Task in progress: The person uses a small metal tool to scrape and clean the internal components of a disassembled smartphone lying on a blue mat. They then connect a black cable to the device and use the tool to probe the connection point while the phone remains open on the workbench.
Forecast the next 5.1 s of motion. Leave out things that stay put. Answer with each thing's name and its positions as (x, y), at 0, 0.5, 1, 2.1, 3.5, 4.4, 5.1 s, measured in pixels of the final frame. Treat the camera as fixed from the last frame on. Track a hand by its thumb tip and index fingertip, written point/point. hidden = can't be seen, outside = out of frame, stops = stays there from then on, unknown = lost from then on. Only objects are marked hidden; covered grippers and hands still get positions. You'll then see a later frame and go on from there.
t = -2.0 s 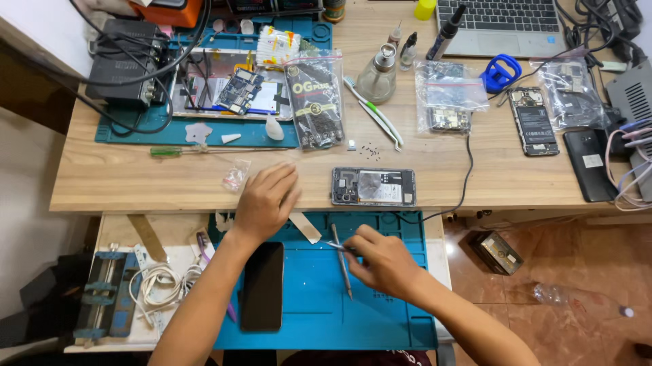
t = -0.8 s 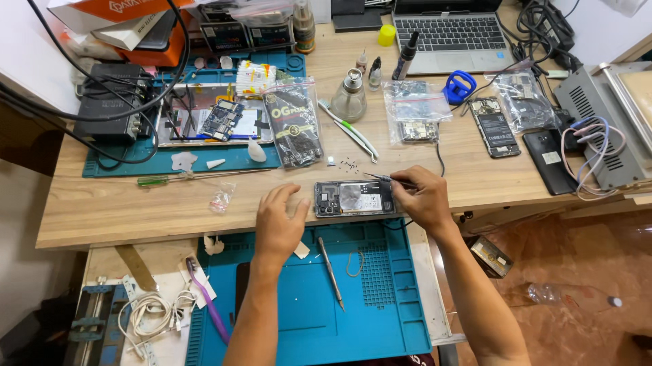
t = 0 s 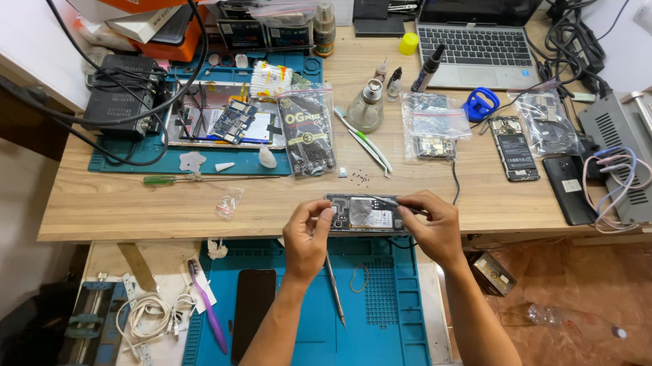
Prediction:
small precision screwdriver: (392, 201) (374, 226) (374, 227) (385, 225) (365, 190) (347, 189) (344, 191)
left hand: (329, 211)/(330, 203) (338, 219)/(344, 220) (335, 217)/(343, 217) (342, 225)/(340, 222) (344, 222)/(341, 203) stops
right hand: (400, 206)/(397, 198) (383, 229)/(376, 221) (383, 230)/(375, 223) (385, 224)/(389, 215) (361, 194)/(364, 187) (350, 189)/(356, 182) (349, 188)/(360, 179)

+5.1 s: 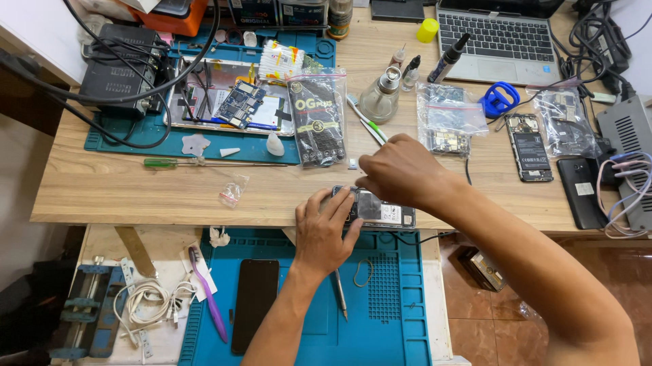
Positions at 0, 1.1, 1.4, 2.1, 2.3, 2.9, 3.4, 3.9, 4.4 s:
small precision screwdriver: (358, 185) (363, 183) (361, 185) (361, 186) (378, 175) (407, 185) (388, 217) (383, 216) (370, 213)
left hand: (361, 218)/(353, 197) (361, 219)/(354, 198) (361, 219)/(354, 197) (362, 220)/(354, 198) (362, 220)/(354, 198) (363, 222)/(353, 197) (335, 217)/(344, 205) (334, 214)/(338, 212) (321, 206)/(324, 204)
right hand: (364, 182)/(375, 174) (370, 184)/(376, 176) (367, 182)/(382, 176) (366, 186)/(373, 178) (381, 174)/(382, 174) (408, 189)/(404, 182) (393, 219)/(390, 212) (385, 219)/(382, 211) (365, 217)/(363, 211)

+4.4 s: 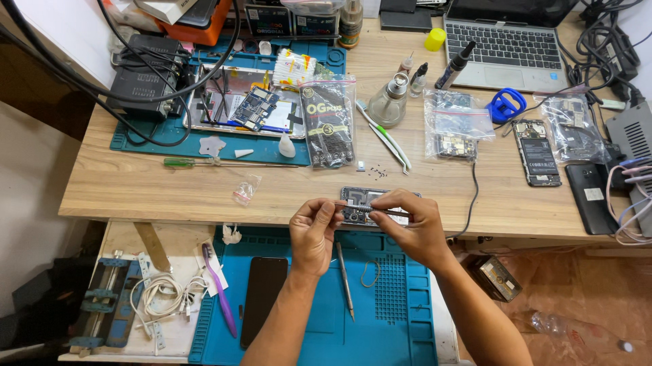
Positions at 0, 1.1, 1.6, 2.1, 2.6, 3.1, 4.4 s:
small precision screwdriver: (377, 209) (366, 197) (358, 197) (348, 194) (345, 192) (347, 194) (403, 202)
left hand: (330, 203)/(332, 202) (332, 221)/(342, 207) (335, 221)/(343, 207) (333, 220)/(344, 208) (333, 221)/(344, 209) (334, 220)/(345, 209) (331, 213)/(336, 198)
right hand: (372, 214)/(370, 207) (369, 197)/(370, 195) (359, 199)/(358, 197) (351, 198)/(345, 186) (350, 193)/(357, 184) (351, 195)/(355, 188) (396, 201)/(395, 195)

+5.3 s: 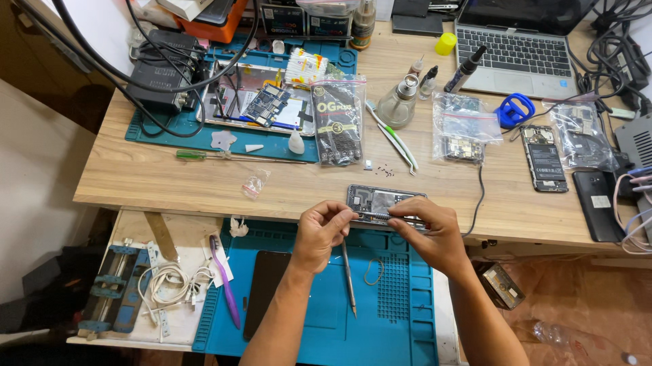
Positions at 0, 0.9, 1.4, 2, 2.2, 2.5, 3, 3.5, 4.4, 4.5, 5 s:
small precision screwdriver: (387, 217) (388, 218) (371, 214) (362, 215) (351, 216) (349, 212) (349, 210) (350, 212) (353, 210) (354, 210) (372, 181)
left hand: (349, 212)/(351, 212) (340, 215)/(351, 215) (343, 206)/(329, 194) stops
right hand: (392, 219)/(388, 213) (396, 219)/(390, 212) (369, 217)/(370, 213) (363, 216)/(367, 214) (350, 220)/(351, 209) (353, 209)/(361, 207) (349, 210)/(361, 206) (355, 218)/(346, 197) (354, 213)/(359, 204) (358, 212)/(365, 210) (378, 185)/(373, 182)

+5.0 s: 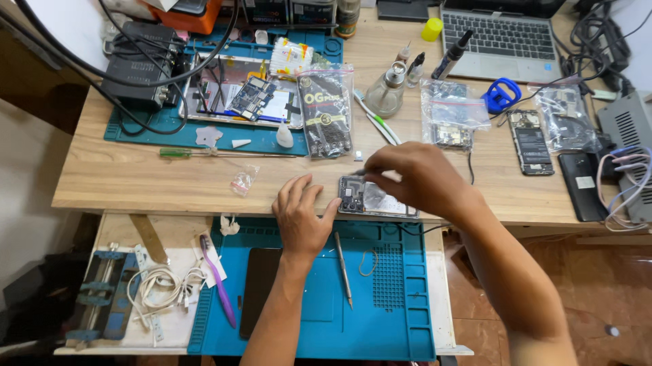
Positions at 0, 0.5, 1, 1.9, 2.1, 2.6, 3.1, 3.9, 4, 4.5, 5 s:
small precision screwdriver: (365, 172) (396, 172) (397, 181) (383, 209) (383, 209) (387, 207) (384, 208) (373, 209) (369, 206) stops
left hand: (338, 201)/(322, 189) (340, 200)/(323, 188) (331, 192)/(326, 182) (338, 204)/(344, 203) (338, 202)/(344, 202) (322, 199)/(345, 201) (347, 220)/(357, 214) stops
right hand: (371, 175)/(366, 172) (393, 176)/(392, 168) (394, 182)/(391, 175) (387, 212)/(386, 204) (384, 213)/(382, 206) (387, 212)/(387, 204) (390, 210)/(389, 206) (372, 210)/(384, 208) (373, 206)/(380, 204) stops

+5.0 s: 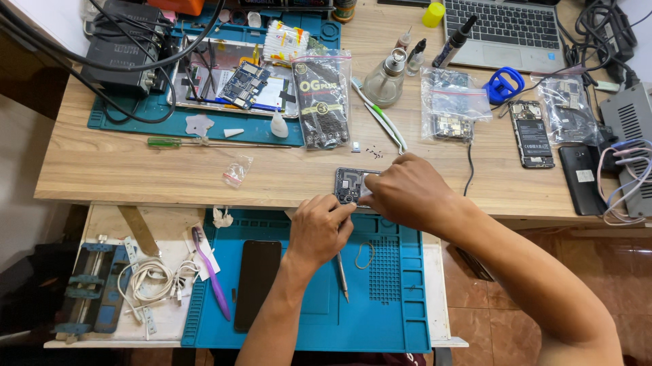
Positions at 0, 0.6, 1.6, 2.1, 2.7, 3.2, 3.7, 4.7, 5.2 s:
small precision screwdriver: (364, 199) (370, 194) (400, 166) (413, 174) (400, 192) (395, 193) (391, 196) (373, 188) (365, 186)
left hand: (347, 213)/(357, 208) (346, 214)/(356, 209) (343, 199)/(351, 192) (353, 167)/(356, 158) (343, 177)/(354, 184) (350, 184)/(357, 185) (350, 193)/(349, 188) (333, 203)/(338, 190) (331, 203)/(339, 190)
right hand: (370, 198)/(379, 193) (377, 193)/(379, 188) (402, 169)/(399, 163) (411, 174)/(407, 167) (406, 194)/(401, 184) (400, 193)/(395, 186) (396, 198)/(392, 191) (377, 191)/(377, 186) (366, 188)/(368, 187)

